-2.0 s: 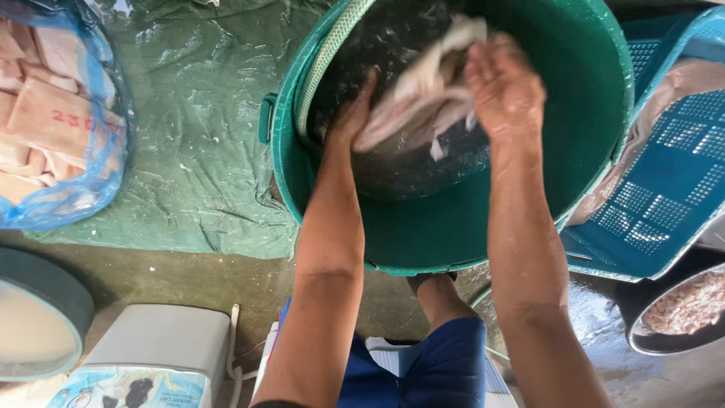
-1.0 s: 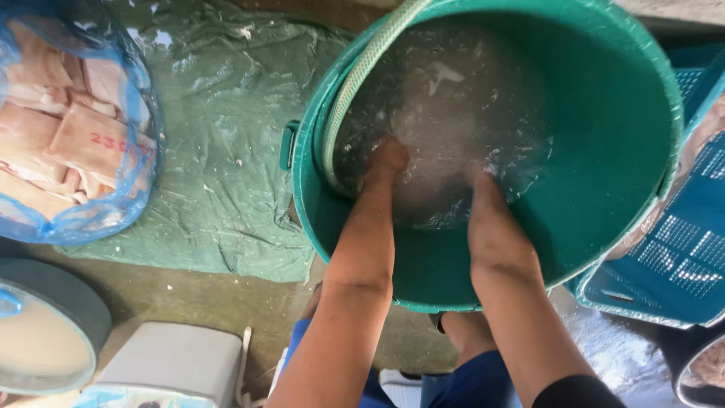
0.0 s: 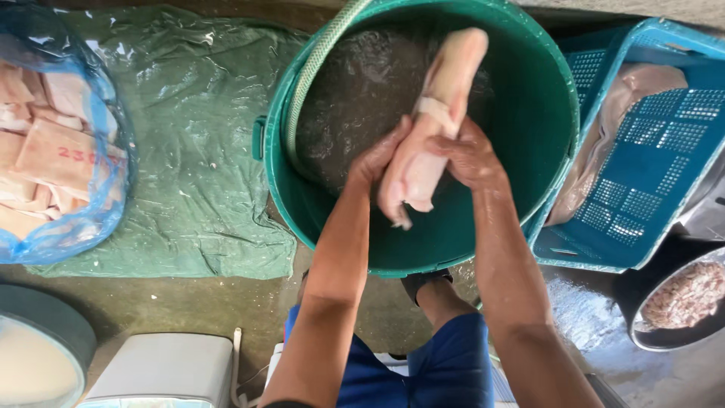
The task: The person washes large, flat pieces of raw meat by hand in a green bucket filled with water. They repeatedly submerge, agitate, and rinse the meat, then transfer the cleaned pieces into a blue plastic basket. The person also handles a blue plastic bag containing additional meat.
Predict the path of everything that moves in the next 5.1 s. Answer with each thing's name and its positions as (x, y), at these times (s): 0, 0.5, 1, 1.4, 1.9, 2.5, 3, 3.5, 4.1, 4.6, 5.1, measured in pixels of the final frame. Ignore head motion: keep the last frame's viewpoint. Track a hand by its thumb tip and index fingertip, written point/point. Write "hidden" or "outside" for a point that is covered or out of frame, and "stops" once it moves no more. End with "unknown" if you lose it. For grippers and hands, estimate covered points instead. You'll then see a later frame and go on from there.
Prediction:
pork skin slab stamped 6570: (433, 125) (406, 148) (405, 132) (400, 152) (422, 130) (455, 185) (510, 224) (700, 313) (650, 213) (611, 165) (611, 165)
left hand: (409, 117)/(432, 121) (389, 129)/(392, 137) (383, 163)/(372, 160) (381, 117)/(378, 116) (391, 131)/(386, 136) (447, 209)/(437, 196) (551, 293)/(522, 237) outside (638, 253)/(656, 218) (591, 190)/(600, 161) (398, 125)/(378, 99)
right hand: (430, 146)/(429, 114) (450, 130)/(459, 128) (421, 107)/(430, 98) (402, 150)/(404, 151) (437, 122)/(429, 122) (506, 207)/(521, 193) (604, 277)/(622, 251) outside (711, 269)/outside (610, 192)/(617, 174) (480, 90)/(497, 71)

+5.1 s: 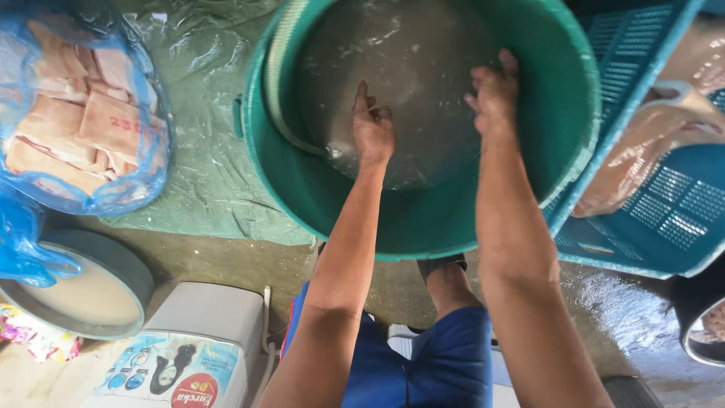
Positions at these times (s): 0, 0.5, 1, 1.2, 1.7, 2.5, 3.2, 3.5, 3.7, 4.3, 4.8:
small white scrap of pork fat: hidden hidden hidden hidden (427, 76) (687, 198) hidden hidden hidden hidden hidden
left hand: (382, 113)/(363, 86) (395, 94)/(384, 75) (371, 125)/(361, 120) (367, 120)/(358, 113) (410, 74)/(413, 64) (622, 219)/(675, 198) (503, 137)/(510, 124) (394, 98)/(385, 74) (367, 105)/(343, 85) (390, 115)/(366, 103) (380, 106)/(383, 91)
right hand: (474, 74)/(500, 51) (450, 36)/(458, 23) (453, 93)/(460, 86) (442, 96)/(446, 94) (420, 81)/(424, 69) (681, 218)/(693, 197) (528, 162)/(522, 148) (424, 98)/(441, 85) (416, 92)/(428, 94) (429, 93)/(428, 99) (428, 87)/(408, 92)

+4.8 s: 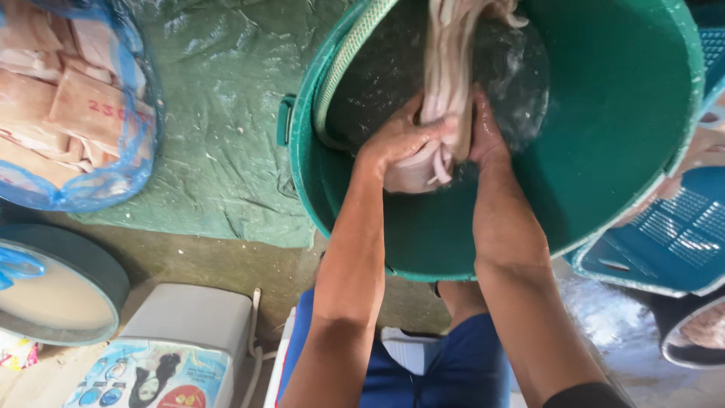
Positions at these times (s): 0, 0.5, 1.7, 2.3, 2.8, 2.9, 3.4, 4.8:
floppy pale pork skin sheets: (444, 102) (456, 110) (455, 141) (458, 160) (446, 132) (440, 122) (433, 118) (431, 141)
left hand: (445, 112)/(434, 91) (437, 109)/(437, 122) (422, 129)/(413, 132) (418, 130)/(404, 132) (398, 111)/(389, 98) (399, 109)/(390, 92) (407, 99)/(389, 86) (414, 95)/(415, 94)
right hand: (478, 90)/(449, 92) (479, 103)/(452, 110) (481, 125)/(493, 110) (470, 201)/(465, 187) (494, 124)/(503, 99) (483, 59)/(503, 27) (460, 62)/(465, 21) (438, 170)/(441, 133)

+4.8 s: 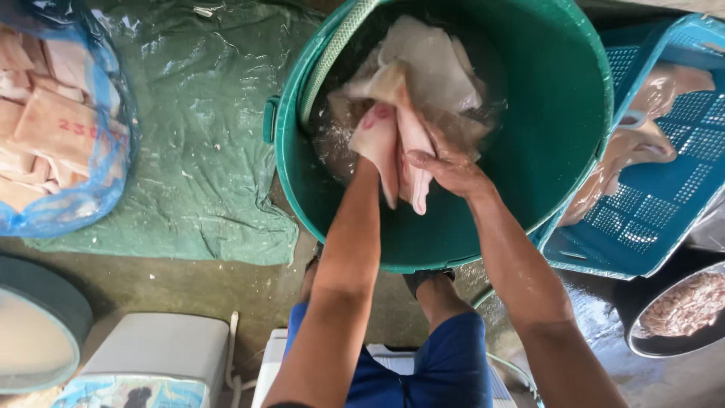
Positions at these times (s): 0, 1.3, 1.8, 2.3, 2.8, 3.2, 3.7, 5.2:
floppy pale pork skin sheets: (402, 130) (436, 96) (454, 165) (457, 137) (408, 135) (412, 115) (415, 81) (506, 156)
left hand: (384, 86)/(385, 88) (418, 105)/(424, 101) (358, 89)/(354, 91) (392, 110)/(368, 90) (367, 119)/(364, 125) (395, 136)/(398, 145) (403, 108)/(400, 104) (567, 197)/(546, 179)
right hand: (410, 155)/(411, 120) (445, 120)/(441, 94) (496, 203)/(509, 160) (511, 140)/(498, 119) (431, 102)/(430, 98) (433, 119)/(436, 118) (428, 81)/(426, 77) (606, 249)/(606, 210)

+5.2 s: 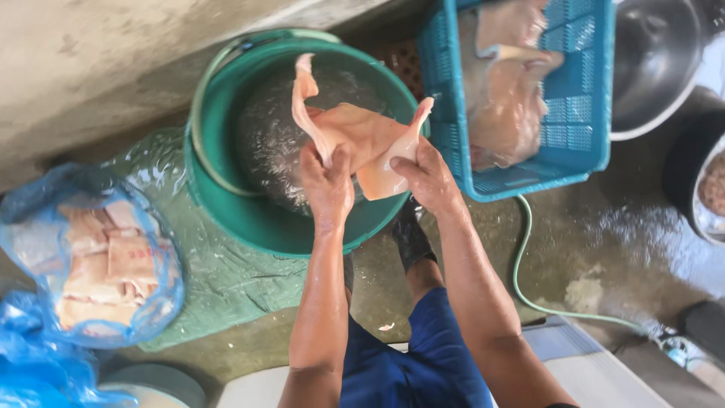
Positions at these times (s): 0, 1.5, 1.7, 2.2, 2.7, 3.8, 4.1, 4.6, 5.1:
floppy pale pork skin sheets: (362, 136) (514, 113) (504, 96) (504, 96) (504, 96) hidden hidden hidden hidden
folded pork skin stamped 230: (133, 258) (133, 258) (133, 258) (133, 258) (133, 258) (133, 258) (210, 273) (229, 271) (207, 278)
left hand: (345, 147)/(333, 143) (527, 156)/(513, 127) (523, 143)/(510, 109) (332, 194)/(290, 173) (169, 367)/(155, 360) (230, 268)/(224, 282) (232, 260)/(223, 272) (256, 258)/(255, 251) (246, 250)/(250, 242)
right hand: (395, 163)/(390, 139) (540, 154)/(550, 142) (529, 139)/(532, 124) (332, 186)/(325, 170) (166, 364)/(160, 349) (216, 236)/(207, 236) (215, 239)/(211, 230) (255, 217)/(251, 208) (213, 235)/(207, 231)

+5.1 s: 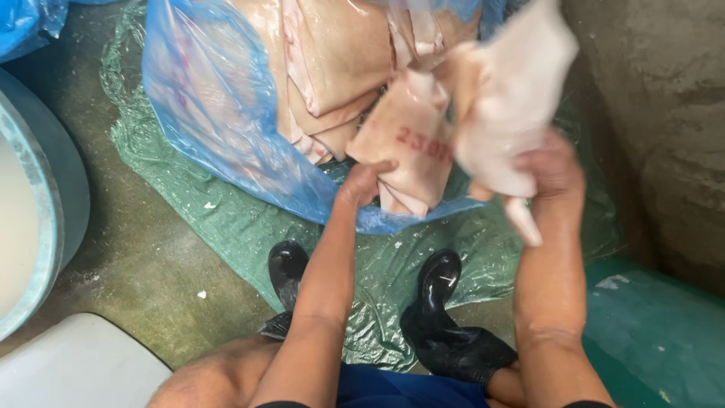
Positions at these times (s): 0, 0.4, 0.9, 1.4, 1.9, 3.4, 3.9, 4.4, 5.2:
folded pork skin stamped 230: (410, 142) (421, 158) (415, 156) (415, 156) (415, 156) (415, 156) (437, 32) hidden hidden
broad folded tan pork skin: (436, 28) (436, 28) (473, 31) (462, 42) (449, 75) (433, 159) (413, 157) (515, 166) outside
left hand: (394, 163)/(394, 158) (395, 153)/(385, 144) (397, 124)/(344, 92) (373, 70)/(309, 62) (348, 92)/(333, 85) (397, 160)/(339, 138) (378, 146)/(367, 125) (449, 141)/(430, 92) outside
right hand: (511, 162)/(498, 130) (445, 45)/(470, 8) outside (492, 14)/outside (472, 104)/(458, 78) (460, 135)/(464, 121) (450, 155)/(430, 124) (529, 188)/(480, 147) outside

